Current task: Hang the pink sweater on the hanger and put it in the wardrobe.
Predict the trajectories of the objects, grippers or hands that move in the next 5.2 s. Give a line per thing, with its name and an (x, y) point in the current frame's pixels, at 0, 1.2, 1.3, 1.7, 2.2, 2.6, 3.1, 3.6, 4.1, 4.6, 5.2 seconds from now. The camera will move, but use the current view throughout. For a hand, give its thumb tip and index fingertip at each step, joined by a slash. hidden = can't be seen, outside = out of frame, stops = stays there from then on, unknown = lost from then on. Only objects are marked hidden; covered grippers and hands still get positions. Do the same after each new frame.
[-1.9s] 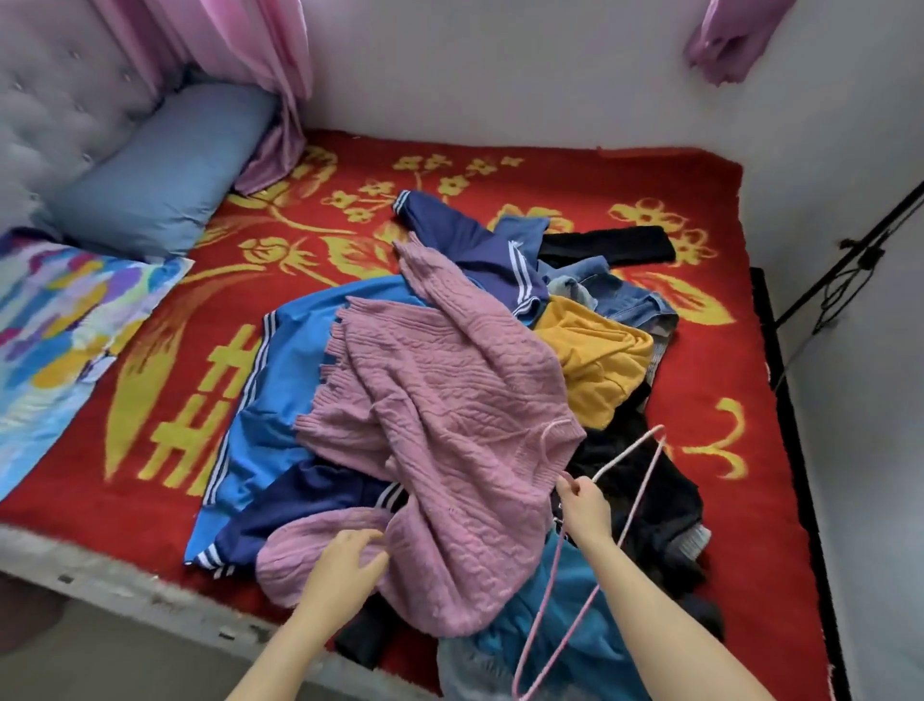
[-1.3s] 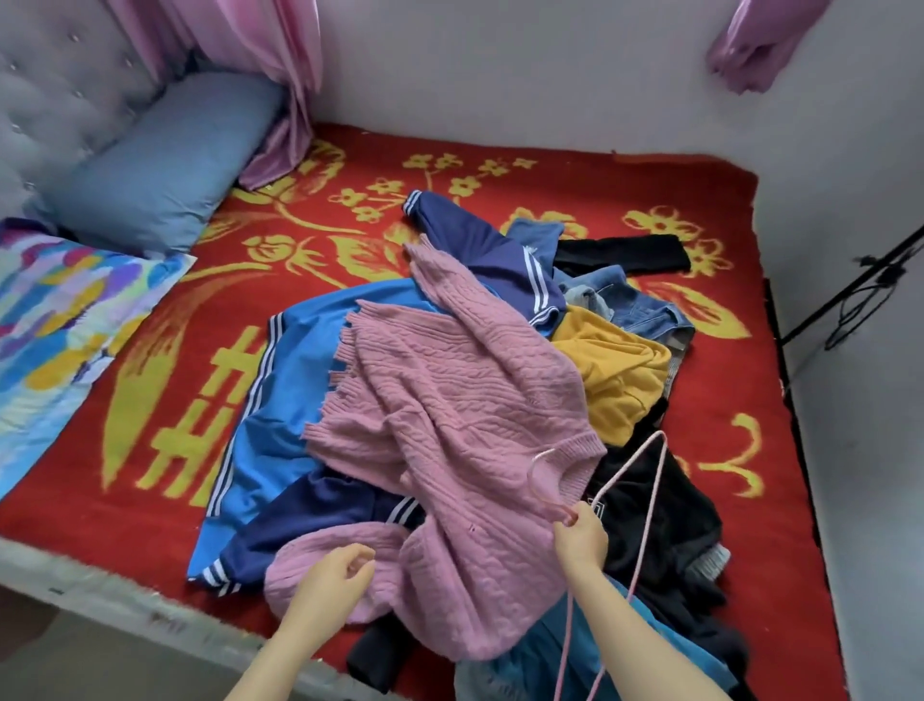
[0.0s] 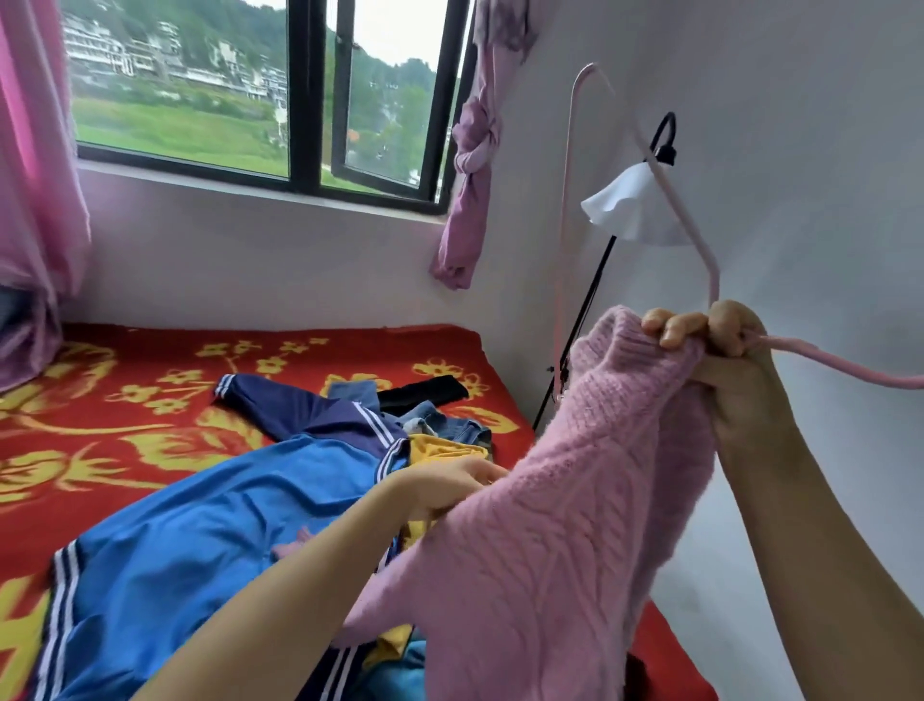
pink knit sweater: (563, 535) (418, 629) (416, 631) (407, 633) (408, 635) (409, 634) (416, 634) (432, 618) (390, 577) (380, 550) (423, 538)
light pink hanger: (686, 311) (536, 472) (539, 464) (511, 486) (541, 484) (546, 484) (501, 514) (494, 483) (433, 415) (390, 344) (318, 376)
left hand: (499, 503)/(521, 502) (334, 552)/(346, 536) (331, 554)/(340, 541) (336, 558)/(350, 542) (334, 551)/(346, 534) (332, 551)/(342, 536) (401, 539)/(399, 513) (485, 491)/(462, 479) (352, 444)/(323, 455) (290, 390)/(301, 405) (225, 450)/(252, 449)
right hand: (668, 353)/(722, 344) (527, 451)/(535, 471) (532, 442)/(543, 466) (512, 455)/(523, 480) (542, 450)/(556, 482) (547, 448)/(561, 482) (490, 475)/(497, 511) (489, 432)/(495, 464) (548, 384)/(518, 382) (477, 464)/(454, 457) (562, 437)/(571, 420)

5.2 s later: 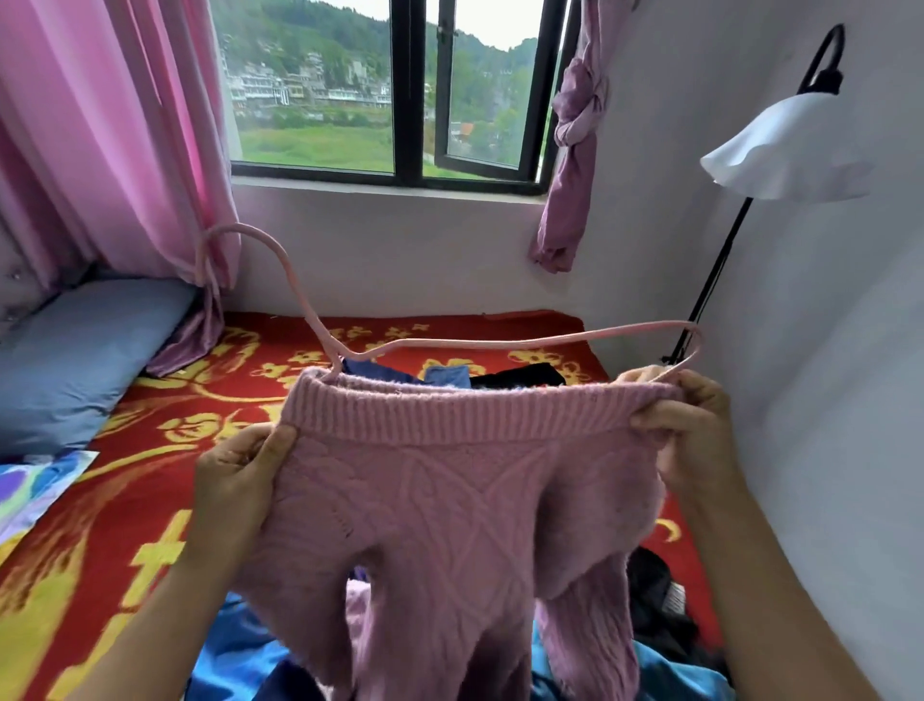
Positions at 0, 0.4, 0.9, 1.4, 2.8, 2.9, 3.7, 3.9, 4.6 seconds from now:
pink knit sweater: (455, 528) (453, 524) (398, 561) (408, 578) (393, 538) (382, 531) (272, 593) outside hidden
light pink hanger: (368, 354) (356, 347) (345, 381) (340, 409) (348, 348) (362, 326) (265, 386) (73, 522) hidden
left hand: (285, 419)/(301, 420) (286, 421)/(308, 434) (245, 402)/(279, 420) (286, 427)/(273, 446) (292, 348)/(298, 361) (238, 368)/(249, 386) (24, 491)/outside outside unknown
right hand: (631, 433)/(639, 412) (697, 299)/(635, 361) (599, 410)/(582, 455) (643, 380)/(595, 389) (501, 326)/(555, 365) (520, 322)/(574, 347) (269, 403)/(290, 413) (97, 517)/(126, 519) unknown

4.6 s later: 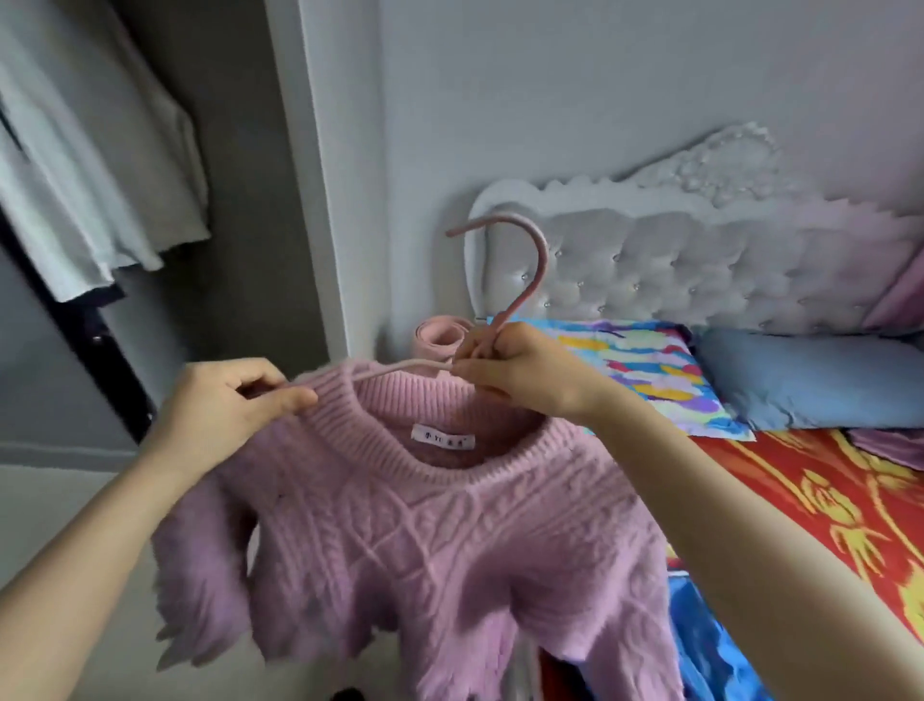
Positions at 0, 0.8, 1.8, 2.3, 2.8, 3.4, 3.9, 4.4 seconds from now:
pink knit sweater: (426, 535) (113, 512) (163, 293) (177, 244) (133, 168) (84, 86) (42, 49) (50, 61)
light pink hanger: (450, 369) (76, 334) (139, 190) (166, 162) (140, 107) (111, 24) outside outside
left hand: (333, 388)/(303, 390) outside outside (7, 186)/(5, 173) outside outside outside outside
right hand: (456, 366)/(474, 386) (76, 329)/(77, 345) (142, 190)/(132, 188) (164, 174)/(151, 173) (139, 114)/(132, 110) (107, 29)/(99, 16) outside outside

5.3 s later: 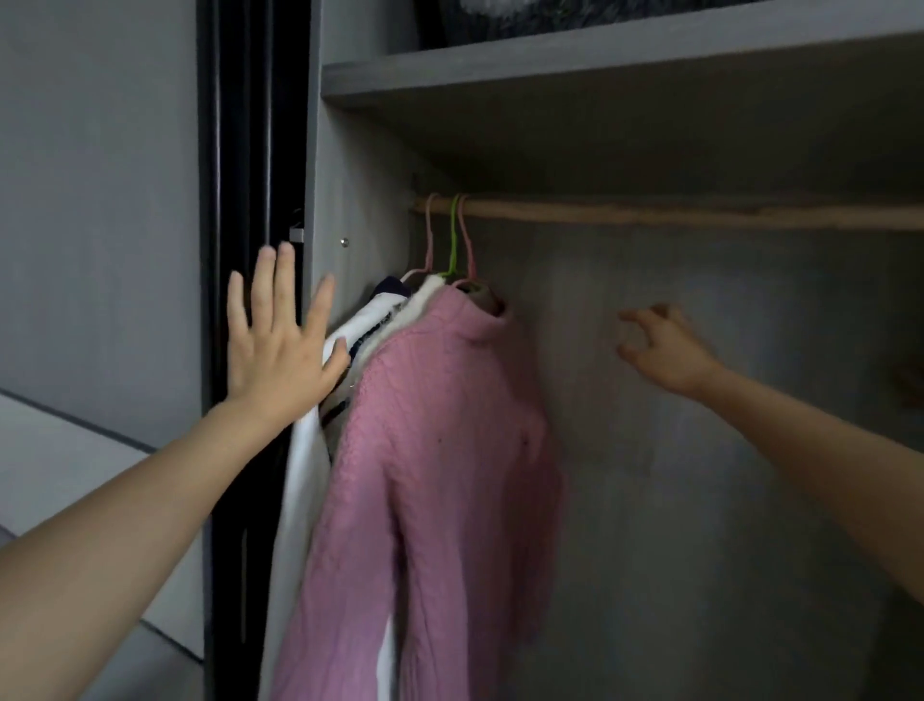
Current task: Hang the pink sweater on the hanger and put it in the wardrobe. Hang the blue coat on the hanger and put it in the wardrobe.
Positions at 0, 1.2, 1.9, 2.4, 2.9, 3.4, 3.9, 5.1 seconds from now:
coral pink hanger: hidden outside (836, 501) outside hidden hidden hidden hidden
left hand: (337, 331)/(318, 269) (715, 451)/(717, 388) (756, 501)/(724, 434) outside unknown
right hand: (615, 349)/(620, 316) outside outside unknown

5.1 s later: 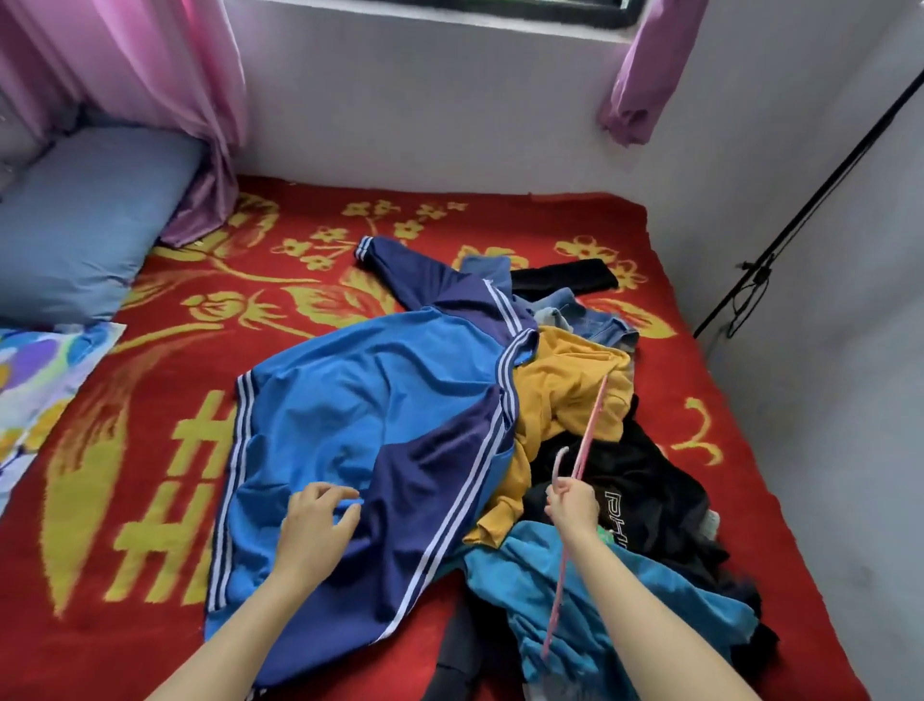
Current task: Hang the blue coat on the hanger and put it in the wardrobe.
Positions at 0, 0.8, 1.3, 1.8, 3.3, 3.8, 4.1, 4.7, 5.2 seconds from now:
coral pink hanger: (575, 484) (531, 446) (398, 426) (300, 449) (190, 372) (146, 384) (253, 377) (245, 423) (93, 478)
blue jacket with navy sleeves: (383, 434) (383, 434) (319, 437) (180, 477) (218, 503) (222, 510) (229, 510) (213, 548) (159, 559)
left hand: (353, 500)/(358, 489) (311, 521)/(316, 514) (354, 439)/(343, 384) outside/(5, 412) outside/(14, 453) (88, 446)/(73, 422) (15, 453)/(45, 409) (6, 402)/(19, 433) outside
right hand: (548, 492)/(536, 498) (508, 444)/(507, 449) (369, 427)/(367, 446) (262, 445)/(273, 456) (153, 352)/(145, 342) (106, 357)/(88, 341) (225, 357)/(219, 349) (248, 407)/(219, 407) (67, 470)/(36, 480)

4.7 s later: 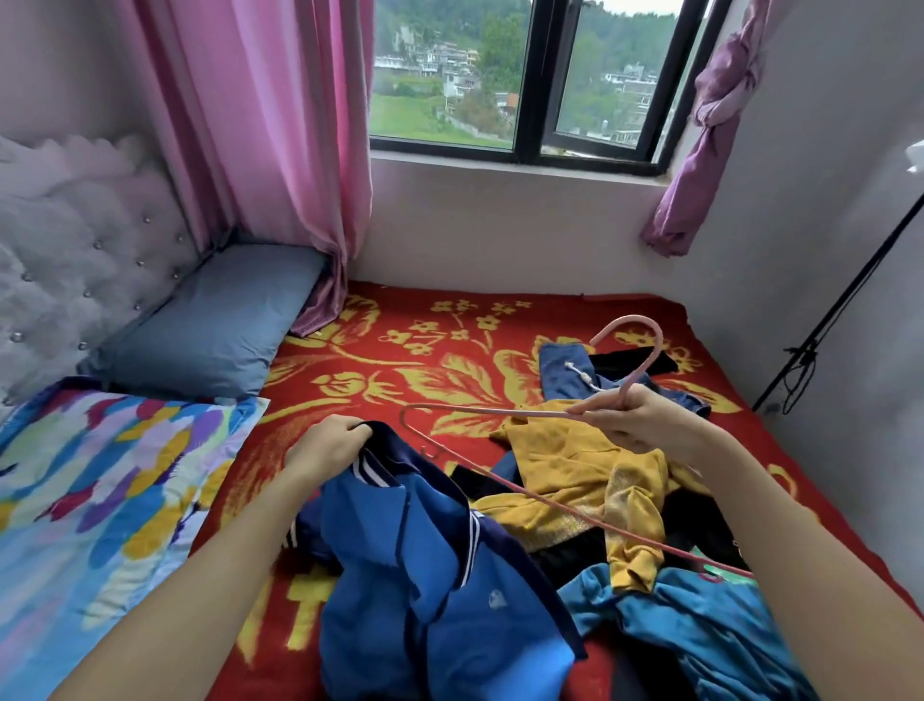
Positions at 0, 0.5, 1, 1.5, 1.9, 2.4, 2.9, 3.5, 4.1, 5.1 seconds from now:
coral pink hanger: (585, 426) (493, 462) (564, 415) (495, 274) (400, 187) (391, 202) (333, 286) (338, 198) (320, 188) (267, 208)
blue jacket with navy sleeves: (426, 578) (426, 572) (412, 523) (383, 467) (343, 449) (335, 473) (347, 478) (360, 419) (357, 409) (313, 442)
left hand: (363, 426)/(369, 450) (431, 380)/(424, 413) (449, 385)/(454, 380) (388, 273)/(381, 273) (281, 237)/(286, 230) (271, 261)/(276, 247) (204, 320)/(225, 309) (213, 274)/(202, 271) (163, 218)/(172, 225) (75, 356)/(77, 357)
right hand: (584, 416)/(565, 416) (475, 457)/(455, 463) (520, 407)/(511, 428) (517, 464)/(514, 475) (487, 447)/(492, 446) (405, 451)/(426, 416) (577, 358)/(574, 355) (496, 275)/(490, 242) (537, 195)/(564, 227) (395, 216)/(446, 222)

